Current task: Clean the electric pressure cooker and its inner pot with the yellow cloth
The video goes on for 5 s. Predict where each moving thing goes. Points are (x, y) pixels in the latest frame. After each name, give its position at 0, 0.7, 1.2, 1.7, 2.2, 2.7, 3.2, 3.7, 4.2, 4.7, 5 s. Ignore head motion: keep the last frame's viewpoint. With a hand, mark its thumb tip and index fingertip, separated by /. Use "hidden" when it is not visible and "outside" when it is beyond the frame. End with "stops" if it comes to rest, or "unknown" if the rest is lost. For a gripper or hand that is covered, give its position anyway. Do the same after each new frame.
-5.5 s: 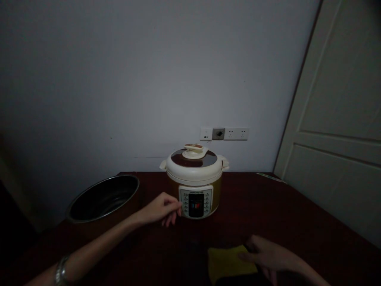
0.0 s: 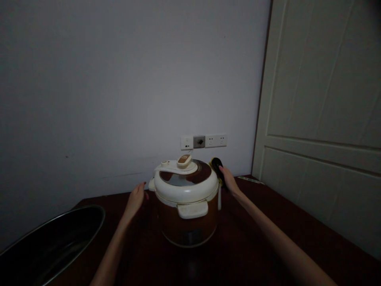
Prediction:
yellow and black cloth: (217, 168) (211, 181) (156, 184) (159, 179) (161, 195) (169, 208) (162, 200) (174, 211) (185, 212) (194, 216) (207, 213)
left hand: (144, 183)/(150, 186) (150, 183)/(151, 198) (150, 183)/(150, 195) (140, 187)/(143, 190) (146, 181)/(152, 184) (149, 184)/(152, 189) (149, 184)/(153, 185) (152, 184)/(153, 186) (151, 184)/(153, 183) stops
right hand: (220, 166)/(215, 165) (214, 190)/(211, 175) (159, 198)/(154, 189) (143, 195)/(145, 187) (148, 213)/(148, 201) (156, 230)/(154, 215) (147, 216)/(146, 206) (157, 237)/(159, 233) (173, 227)/(172, 225) (206, 223)/(185, 212) (219, 220)/(201, 209)

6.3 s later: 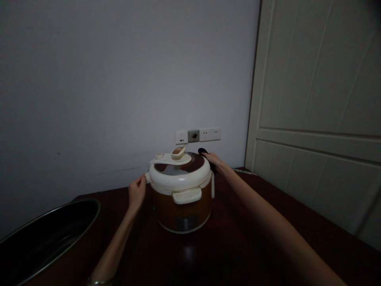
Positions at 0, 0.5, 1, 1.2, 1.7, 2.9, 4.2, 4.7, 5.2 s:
yellow and black cloth: (204, 154) (210, 172) (203, 202) (208, 207) hidden (211, 222) (195, 278) (135, 231) (154, 227)
left hand: (145, 176)/(149, 175) (144, 177)/(149, 178) (144, 177)/(150, 180) (145, 177)/(151, 180) (145, 177)/(148, 176) (144, 176)/(147, 178) (187, 279)/(193, 258) (132, 221)/(132, 220) (158, 219)/(158, 217)
right hand: (201, 154)/(200, 159) (208, 169)/(208, 162) (197, 209)/(197, 197) (207, 209)/(205, 202) unknown

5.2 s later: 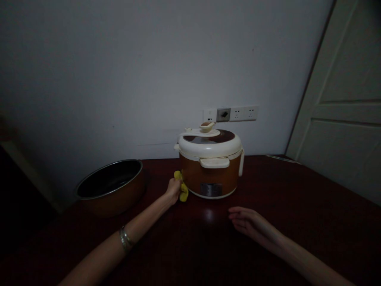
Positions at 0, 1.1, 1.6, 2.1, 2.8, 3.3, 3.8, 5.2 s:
yellow and black cloth: (181, 187) hidden (229, 206) (246, 204) (243, 181) (213, 217) (250, 159) (237, 179)
right hand: (236, 216)/(230, 211) (237, 204)/(234, 196) (236, 211)/(225, 202) (255, 209)/(248, 197) (234, 183)/(232, 180) (215, 218)/(211, 211) (253, 173)/(258, 154) (241, 181)/(236, 179)

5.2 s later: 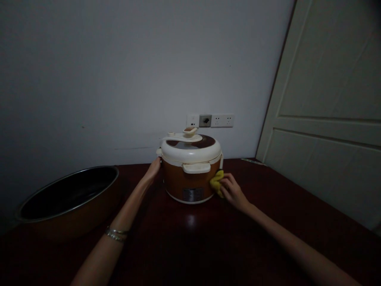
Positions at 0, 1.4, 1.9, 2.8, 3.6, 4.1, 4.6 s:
yellow and black cloth: (217, 184) (223, 180) (220, 187) (189, 201) (151, 168) (163, 172) (163, 174)
left hand: (162, 156)/(168, 159) (163, 156)/(168, 159) (162, 156)/(167, 160) (161, 172)/(164, 174) (150, 165)/(152, 167) (169, 174)/(163, 162) (170, 181)/(163, 168)
right hand: (221, 185)/(217, 183) (223, 176)/(224, 178) (222, 183)/(223, 185) (195, 210)/(190, 206) (217, 202)/(214, 197) (217, 199)/(215, 195) (218, 199)/(215, 196)

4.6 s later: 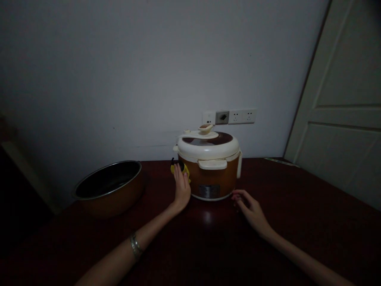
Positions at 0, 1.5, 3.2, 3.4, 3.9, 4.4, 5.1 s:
yellow and black cloth: (180, 169) (232, 179) hidden (198, 200) stops
white and brown hinged cooker lid: (208, 143) (208, 143) (206, 145) (207, 145) (207, 126) (206, 114) (201, 106)
left hand: (186, 176)/(179, 163) (233, 197)/(239, 188) unknown
right hand: (235, 197)/(232, 195) (250, 191)/(248, 189) (201, 131)/(203, 130) (200, 130)/(204, 129) (200, 116)/(205, 116) (204, 97)/(203, 102) (223, 98)/(219, 91)

